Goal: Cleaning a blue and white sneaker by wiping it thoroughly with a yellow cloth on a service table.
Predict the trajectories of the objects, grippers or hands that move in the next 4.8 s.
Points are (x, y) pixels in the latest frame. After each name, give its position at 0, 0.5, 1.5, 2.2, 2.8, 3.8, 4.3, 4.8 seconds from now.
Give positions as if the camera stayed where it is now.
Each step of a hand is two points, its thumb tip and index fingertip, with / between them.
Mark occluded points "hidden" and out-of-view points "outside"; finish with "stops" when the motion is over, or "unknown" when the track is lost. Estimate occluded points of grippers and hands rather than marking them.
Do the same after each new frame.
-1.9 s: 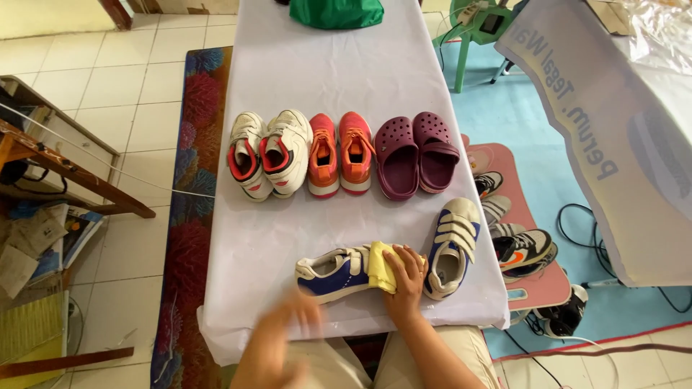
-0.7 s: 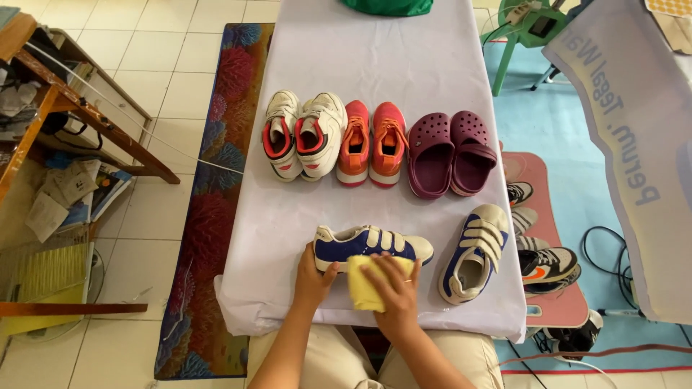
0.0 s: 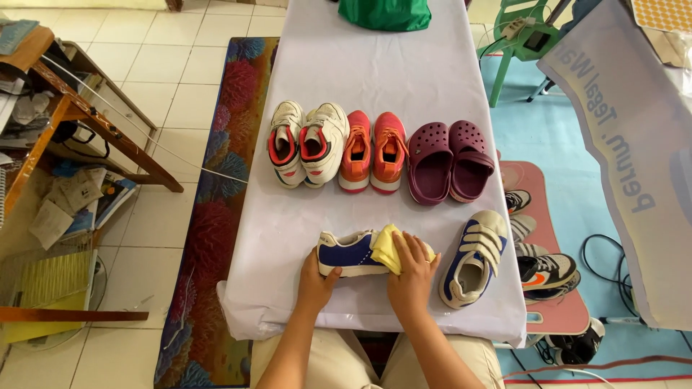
yellow cloth: (388, 247) (352, 272) (409, 279) (413, 270) (396, 250) (414, 236) (406, 255) (404, 261)
left hand: (341, 263)/(328, 245) (334, 271)/(330, 249) (349, 283)/(337, 260) (337, 282)/(328, 242) stops
right hand: (398, 266)/(394, 233) (368, 285)/(351, 258) (418, 291)/(412, 266) (418, 283)/(416, 258) (409, 266)/(396, 239) (426, 259)/(417, 227) (417, 279)/(413, 247) (417, 289)/(409, 254)

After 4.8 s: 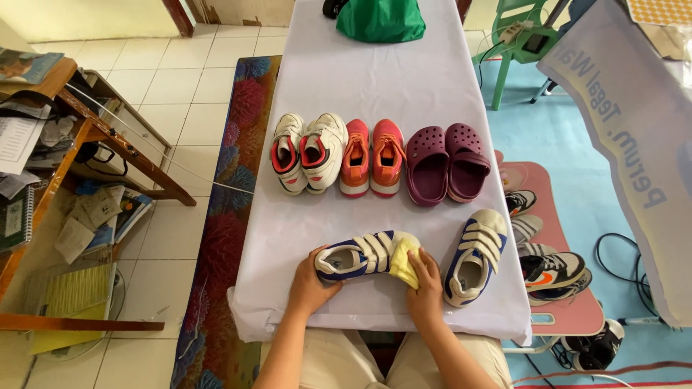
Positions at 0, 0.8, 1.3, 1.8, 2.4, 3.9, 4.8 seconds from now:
yellow cloth: (404, 261) (397, 245) (405, 268) (406, 266) (416, 260) (409, 259) (410, 262)
left hand: (343, 282)/(327, 246) (341, 282)/(328, 246) (341, 282)/(329, 245) (341, 281)/(325, 244) (335, 272)/(320, 252) (328, 268)/(314, 246) (304, 258)/(307, 244)
right hand: (418, 289)/(409, 254) (409, 263)/(402, 236) (421, 291)/(407, 259) (418, 284)/(410, 256) (423, 278)/(421, 249) (415, 277)/(414, 248) (416, 282)/(416, 252)

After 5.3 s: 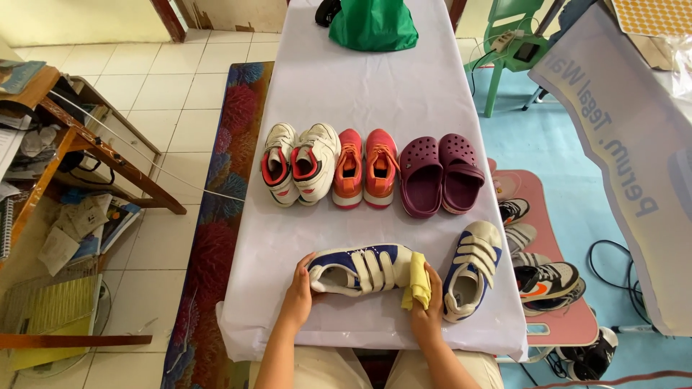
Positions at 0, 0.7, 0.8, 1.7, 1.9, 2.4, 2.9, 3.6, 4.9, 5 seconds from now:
blue and white sneaker: (362, 269) (372, 266) (373, 264) (381, 283) (379, 283) (381, 282) (383, 284) (384, 283) (379, 282) (377, 277)
yellow cloth: (418, 281) (394, 270) (368, 274) (397, 269) (394, 268) (334, 294) (336, 301) (418, 271) (345, 321) (357, 314)
left hand: (302, 266)/(316, 254) (353, 288)/(325, 258) (356, 289)/(329, 258) (349, 294)/(333, 260) (357, 295)/(332, 259) (326, 275)/(332, 261) (341, 283)/(336, 261) (363, 297)/(337, 260) (346, 288)/(334, 262) (351, 295)/(330, 259)
right hand: (417, 293)/(426, 267) (404, 289)/(402, 256) (378, 294)/(371, 258) (411, 290)/(401, 256) (405, 289)/(397, 254) (342, 310)/(324, 277) (338, 313)/(326, 285) (435, 297)/(420, 257) (350, 327)/(334, 307) (365, 320)/(350, 296)

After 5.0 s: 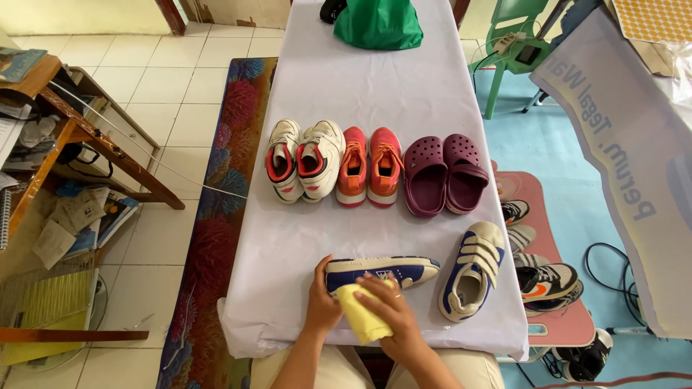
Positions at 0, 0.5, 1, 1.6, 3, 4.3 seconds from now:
yellow cloth: (362, 311) (408, 268) (405, 276) (405, 277) (405, 277) (347, 302)
left hand: (354, 292)/(333, 256) (349, 291)/(334, 252) (348, 291)/(333, 251) (348, 292)/(332, 252) (351, 289)/(333, 255) (339, 283)/(330, 258)
right hand: (369, 317)/(357, 293) (419, 287)/(413, 252) (410, 281)/(411, 264) (413, 284)/(411, 265) (413, 284)/(410, 265) (350, 310)/(335, 289)

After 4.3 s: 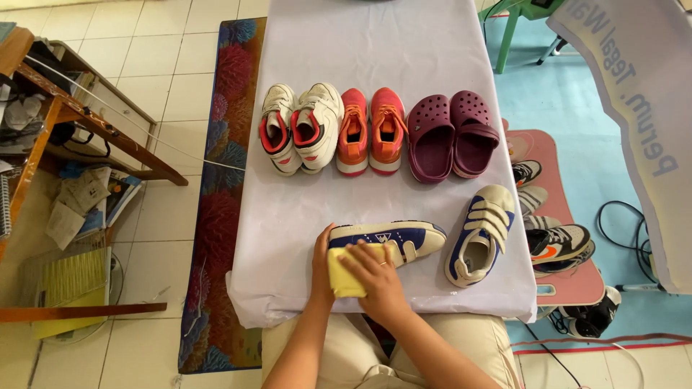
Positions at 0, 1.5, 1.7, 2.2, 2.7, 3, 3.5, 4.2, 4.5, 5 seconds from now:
yellow cloth: (349, 270) (342, 267) (368, 259) (410, 242) (371, 242) (343, 257) (404, 239) (419, 224) (407, 230) (354, 264)
left hand: (341, 252)/(332, 227) (354, 265)/(330, 226) (350, 263)/(332, 226) (350, 260)/(332, 227) (348, 259)/(331, 228) (356, 267)/(332, 227) (350, 261)/(333, 226) (343, 248)/(331, 227) stops
right hand: (353, 278)/(337, 258) (360, 276)/(330, 260) (386, 267)/(359, 247) (419, 248)/(407, 228) (384, 261)/(366, 232) (357, 273)/(331, 252) (411, 248)/(399, 227) (429, 236)/(421, 210) (414, 239)/(411, 217) (367, 276)/(347, 252)

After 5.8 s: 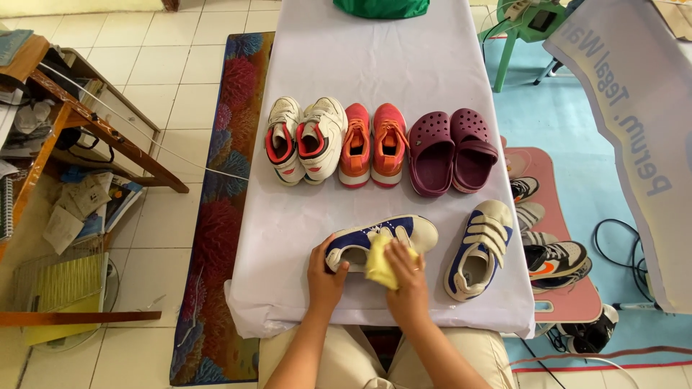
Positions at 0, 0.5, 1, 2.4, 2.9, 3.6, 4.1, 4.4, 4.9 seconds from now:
yellow cloth: (382, 260) (379, 276) (404, 250) (405, 255) (405, 255) (421, 244) (359, 273) (417, 246) (406, 237)
right hand: (397, 287)/(388, 247) (399, 295)/(379, 258) (420, 280)/(409, 235) (417, 272)/(412, 244) (413, 267)/(409, 243) (433, 269)/(426, 232) (371, 287)/(348, 263) (429, 261)/(421, 227) (417, 260)/(409, 226)

